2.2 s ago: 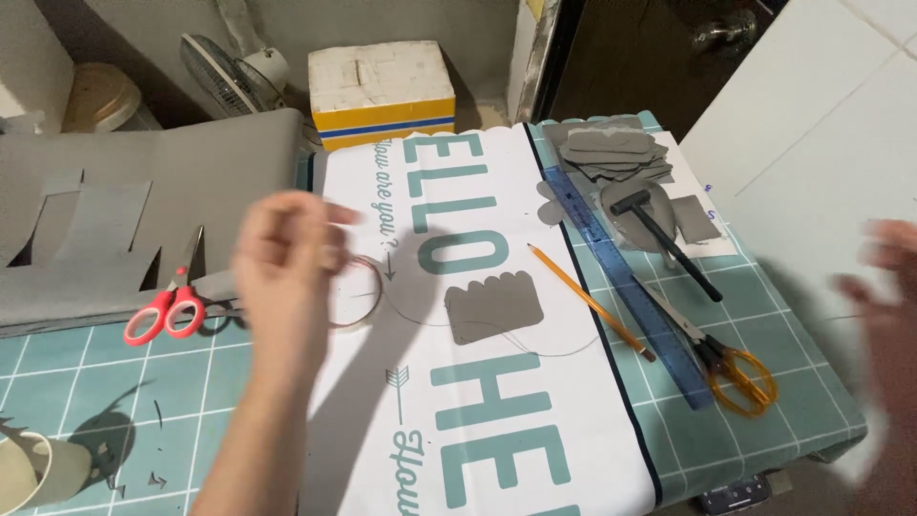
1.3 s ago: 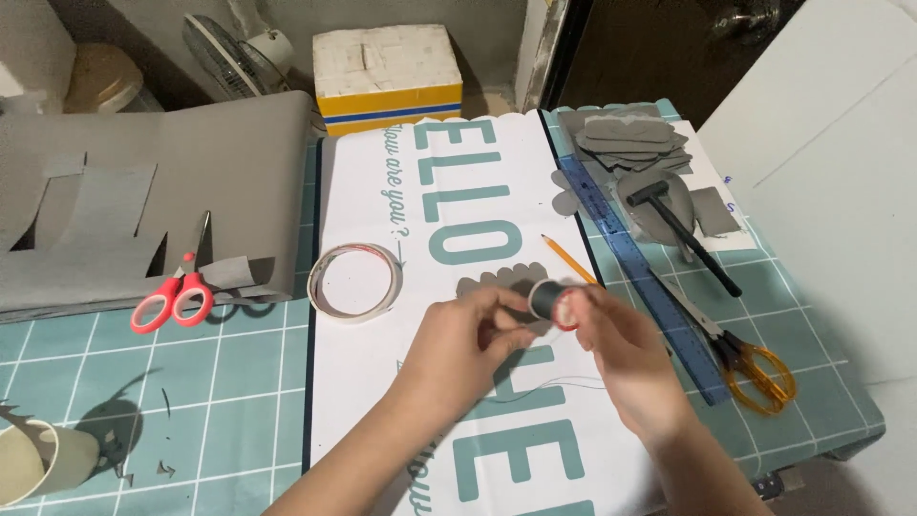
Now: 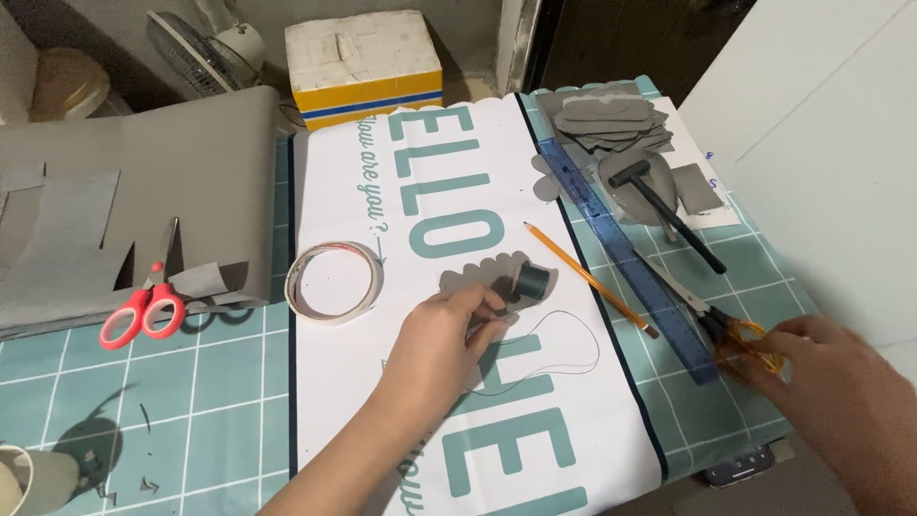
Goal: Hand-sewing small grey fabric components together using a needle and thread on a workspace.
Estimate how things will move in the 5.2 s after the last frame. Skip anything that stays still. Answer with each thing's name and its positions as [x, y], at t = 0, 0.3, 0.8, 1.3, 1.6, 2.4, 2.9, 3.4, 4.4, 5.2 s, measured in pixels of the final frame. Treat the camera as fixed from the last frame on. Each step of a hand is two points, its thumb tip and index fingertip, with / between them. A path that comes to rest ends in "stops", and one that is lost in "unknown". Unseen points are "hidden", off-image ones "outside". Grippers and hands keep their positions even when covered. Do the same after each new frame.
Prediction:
spool of dark thread: [532, 281] [532, 281] [532, 281] [532, 281] [532, 281] [532, 281] [636, 185] [627, 186] stops
orange-handled scissors: [718, 324] [765, 371] [642, 407] [624, 326] [665, 336] [749, 335] stops
needle with black thread: [552, 347] [547, 347] [542, 359] [559, 346] [555, 344] [551, 346] [545, 343] [526, 323] [509, 339] [511, 333]
left hand: [501, 326]/[499, 310] [502, 324]/[501, 307] [512, 321]/[513, 306] [529, 335]/[534, 322] [522, 329]/[526, 319] [519, 313]/[517, 300] [513, 303]/[509, 291] [478, 273]/[469, 248] [489, 284]/[484, 276] [508, 302]/[494, 257]
right hand: [743, 362]/[760, 356] [786, 407]/[800, 396] [680, 409]/[642, 427] [653, 326]/[657, 383] [678, 339]/[663, 382] [564, 320]/[560, 275] [613, 201]/[654, 171] [518, 225]/[504, 227] [483, 308]/[482, 318] [509, 299]/[501, 292]

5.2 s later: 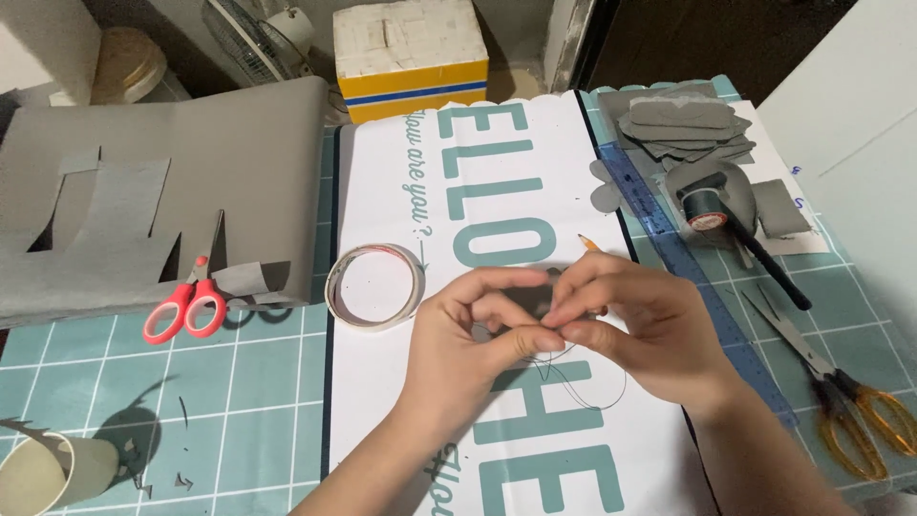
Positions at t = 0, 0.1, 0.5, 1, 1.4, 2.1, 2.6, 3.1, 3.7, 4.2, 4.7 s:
needle with black thread: [562, 370] [564, 370] [564, 369] [575, 356] [562, 350] stops
left hand: [562, 336]/[547, 282] [568, 343]/[555, 288] [567, 335]/[551, 301] [550, 306]/[563, 309] [541, 303]/[551, 289] [553, 309]/[550, 311] [538, 303]/[539, 293] [535, 301]/[535, 284] [542, 304]/[547, 288] [535, 299]/[539, 271] [541, 304]/[542, 305]
right hand: [563, 333]/[553, 323] [560, 331]/[554, 326] [555, 320]/[557, 329] [601, 266]/[589, 275] [566, 292]/[570, 295] [560, 304]/[578, 311] [554, 301]/[559, 307] [565, 290]/[556, 289] [584, 291]/[570, 314] [574, 279]/[577, 306] [612, 253]/[570, 288]

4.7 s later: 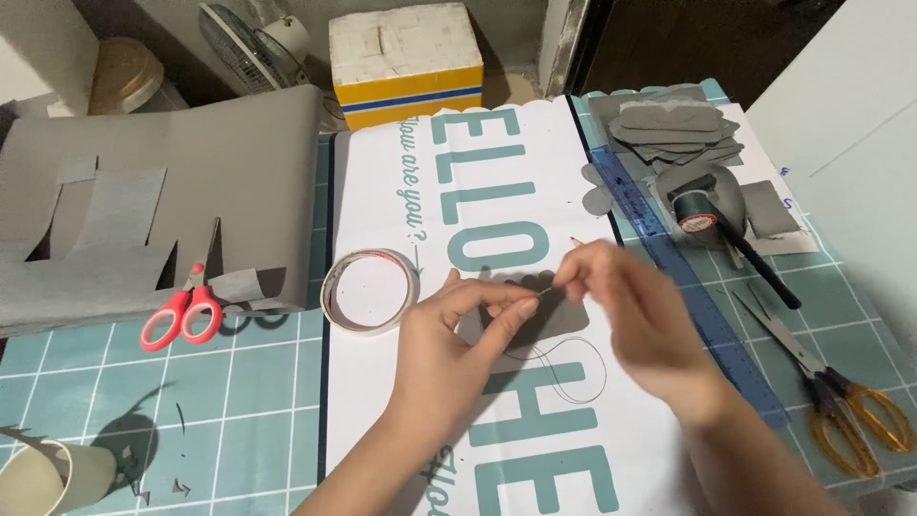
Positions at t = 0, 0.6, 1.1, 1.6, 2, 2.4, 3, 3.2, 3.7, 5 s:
left hand: [531, 306]/[533, 307] [535, 308]/[532, 312] [535, 306]/[536, 308] [534, 307]/[541, 300] [542, 312]/[548, 312] [544, 311]/[549, 318] [553, 327]/[556, 324] [553, 327]/[559, 315] [547, 320]/[554, 335] [524, 300]/[533, 286]
right hand: [600, 256]/[561, 291] [549, 302]/[547, 293] [556, 291]/[555, 293] [549, 302]/[552, 296] [551, 301]/[551, 295] [558, 297]/[556, 292] [554, 301]/[555, 306] [550, 301]/[550, 308] [581, 285]/[544, 307] [540, 308]/[541, 310]

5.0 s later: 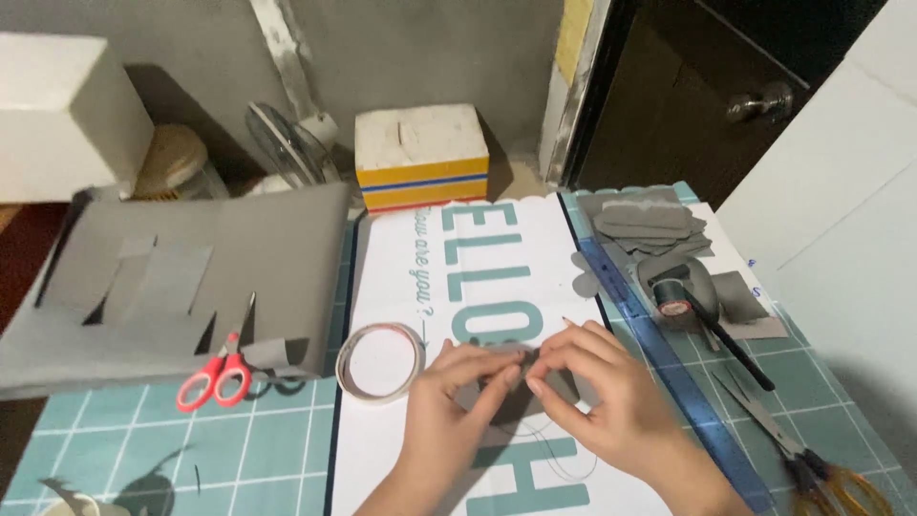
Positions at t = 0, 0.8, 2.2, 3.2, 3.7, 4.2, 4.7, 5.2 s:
left hand: [520, 372]/[527, 359] [534, 386]/[536, 384] [528, 379]/[523, 363] [525, 389]/[524, 375] [523, 384]/[522, 370] [528, 390]/[531, 374] [518, 382]/[516, 377] [516, 383]/[505, 389]

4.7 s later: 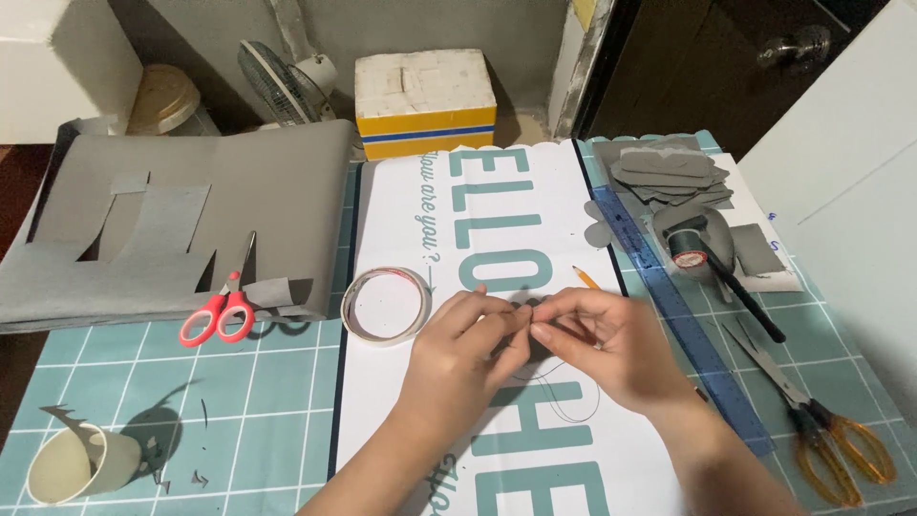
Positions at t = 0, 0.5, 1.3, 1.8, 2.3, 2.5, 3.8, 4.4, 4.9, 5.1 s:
left hand: [525, 325]/[523, 320] [522, 326]/[511, 332] [542, 326]/[540, 304] [537, 322]/[533, 304] [524, 321]/[532, 308] [518, 320]/[524, 318] [526, 318]/[524, 308] [538, 332]/[541, 315] [529, 329]/[539, 318] [525, 319]/[530, 309]
right hand: [538, 334]/[533, 326] [537, 326]/[539, 334] [546, 319]/[543, 327] [540, 320]/[536, 320] [545, 320]/[544, 320] [542, 321]/[544, 328] [545, 322]/[542, 325] [547, 315]/[537, 326] [552, 311]/[551, 342] [543, 336]/[530, 319]

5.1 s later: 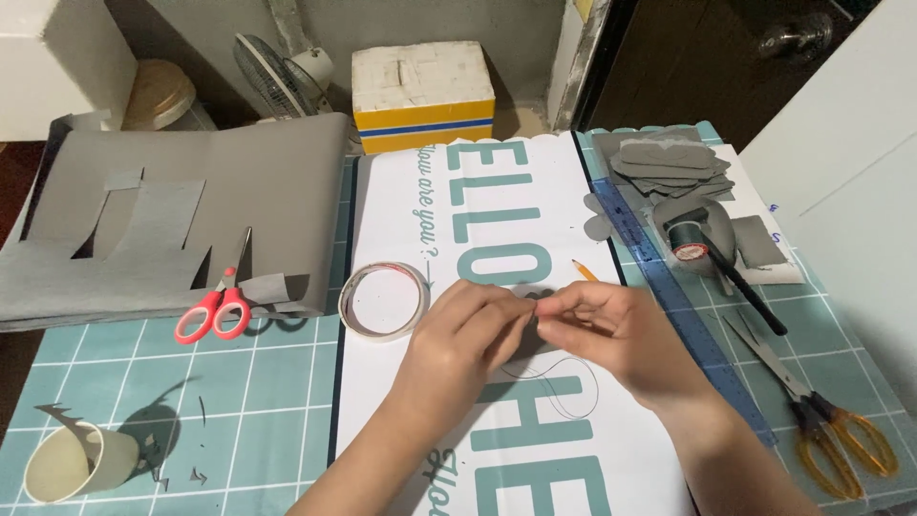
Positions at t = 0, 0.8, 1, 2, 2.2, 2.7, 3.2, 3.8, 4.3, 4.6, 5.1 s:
left hand: [525, 315]/[529, 304] [527, 317]/[533, 303] [522, 319]/[531, 308] [535, 323]/[535, 321] [536, 323]/[535, 318] [532, 321]/[537, 322] [536, 321]/[539, 316] [534, 323]/[540, 321] [537, 326]/[538, 335] [525, 317]/[528, 326] [535, 327]/[538, 338]
right hand: [543, 331]/[530, 315] [544, 322]/[544, 315] [545, 321]/[549, 319] [550, 318]/[550, 312] [552, 312]/[555, 310] [559, 306]/[564, 315] [559, 311]/[563, 316] [539, 333]/[532, 301] [567, 303]/[562, 313] [634, 257]/[627, 263] [568, 304]/[563, 306]

